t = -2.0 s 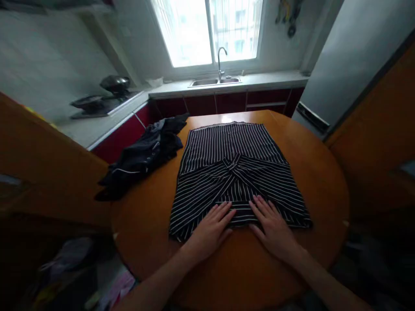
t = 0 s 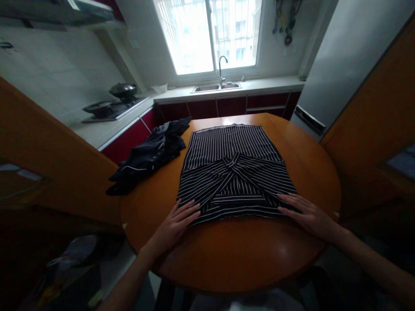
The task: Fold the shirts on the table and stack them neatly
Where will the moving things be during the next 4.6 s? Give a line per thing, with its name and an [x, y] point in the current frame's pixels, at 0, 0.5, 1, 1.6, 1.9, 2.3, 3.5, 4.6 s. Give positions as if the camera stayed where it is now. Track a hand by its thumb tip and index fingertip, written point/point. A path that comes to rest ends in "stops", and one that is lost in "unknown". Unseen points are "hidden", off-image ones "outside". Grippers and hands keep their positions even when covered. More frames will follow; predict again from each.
black shirt with white stripes: [233, 171] [233, 171] [233, 173] [234, 183] [233, 180] [233, 173] [231, 169] [232, 168]
left hand: [185, 220]/[201, 213] [193, 222]/[204, 219] [189, 223]/[199, 218] [181, 231]/[187, 229] [192, 192]/[184, 199] [202, 167]/[199, 173] [190, 166]/[190, 164] [177, 184]/[176, 178]

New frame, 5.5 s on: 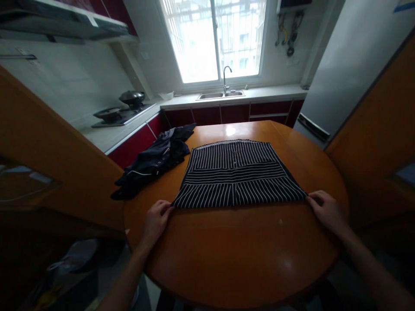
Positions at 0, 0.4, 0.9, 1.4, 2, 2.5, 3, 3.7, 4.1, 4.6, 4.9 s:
left hand: [174, 206]/[173, 209] [171, 211]/[169, 202] [219, 178]/[219, 168] [194, 176]/[193, 175] [191, 169]/[192, 169] [210, 172]/[211, 165] [232, 185]/[232, 174] [204, 174]/[202, 167] [234, 191]/[237, 180] [234, 192]/[233, 179] [206, 198]/[206, 185]
right hand: [308, 198]/[308, 200] [309, 197]/[309, 193] [249, 176]/[248, 168] [272, 168]/[271, 167] [275, 160]/[274, 161] [266, 163]/[263, 158] [238, 182]/[237, 172] [264, 168]/[266, 161] [237, 189]/[233, 178] [265, 188]/[268, 177] [284, 195]/[285, 183]

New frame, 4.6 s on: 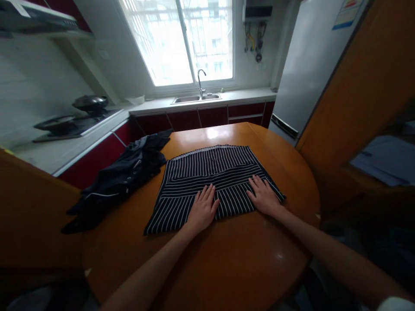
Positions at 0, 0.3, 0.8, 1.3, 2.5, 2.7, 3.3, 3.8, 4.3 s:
black shirt with white stripes: [211, 185] [211, 185] [211, 185] [215, 188] [215, 198] [216, 194] stops
left hand: [217, 201]/[215, 187] [188, 213]/[186, 198] [155, 237]/[161, 218] [152, 231]/[164, 220] [144, 190]/[143, 187] [161, 180]/[158, 180] [165, 178]/[161, 177] [211, 186]/[211, 176] [161, 184]/[158, 178]
right hand: [248, 192]/[249, 179] [266, 196]/[266, 183] [275, 204]/[266, 193] [281, 198]/[269, 194] [270, 162]/[270, 162] [257, 161]/[259, 162] [253, 159]/[255, 158] [216, 189]/[215, 177] unknown

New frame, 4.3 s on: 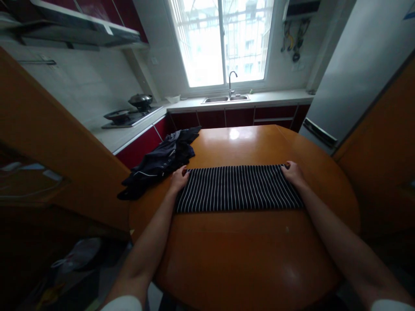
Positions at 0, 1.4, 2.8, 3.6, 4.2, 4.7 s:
black shirt with white stripes: [237, 187] [235, 187] [235, 187] [236, 187] [242, 200] [239, 195]
left hand: [188, 172]/[186, 166] [209, 177]/[205, 170] [181, 193]/[182, 183] [177, 205]/[190, 198] [161, 178]/[160, 172] [197, 176]/[194, 175]

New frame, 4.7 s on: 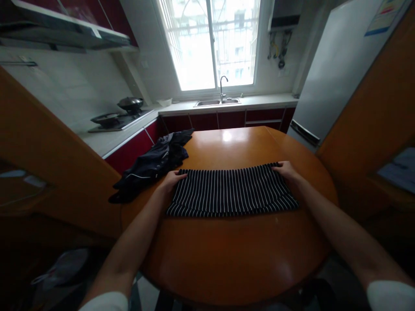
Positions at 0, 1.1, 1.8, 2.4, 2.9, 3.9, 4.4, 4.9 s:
black shirt with white stripes: [232, 192] [232, 182] [232, 182] [232, 182] [232, 182] [235, 183] [244, 181] [238, 181]
left hand: [192, 176]/[189, 175] [221, 176]/[218, 168] [230, 190]/[233, 179] [231, 191]/[233, 181] [230, 189]/[232, 180] [238, 178]/[236, 168] [248, 173]/[245, 165] [243, 183]/[242, 174]
right hand: [271, 169]/[273, 169] [243, 172]/[246, 165] [233, 187]/[229, 177] [240, 182]/[242, 173] [276, 167]/[279, 164] [279, 165]/[278, 163] [281, 153]/[282, 156] [254, 148]/[256, 149]

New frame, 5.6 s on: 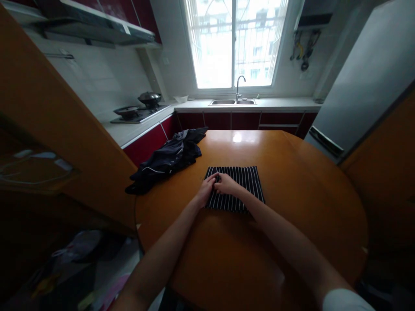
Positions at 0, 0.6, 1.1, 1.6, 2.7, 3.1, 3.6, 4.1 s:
left hand: [215, 179]/[219, 172] [209, 183]/[211, 170] [207, 184]/[208, 169] [223, 175]/[224, 166] [220, 177]/[219, 170] stops
right hand: [216, 184]/[214, 178] [246, 167]/[245, 168] [243, 169]/[243, 168] [243, 168]/[243, 168] [249, 177]/[251, 171] [238, 179]/[239, 170] [250, 199]/[254, 186] [233, 175]/[238, 168]

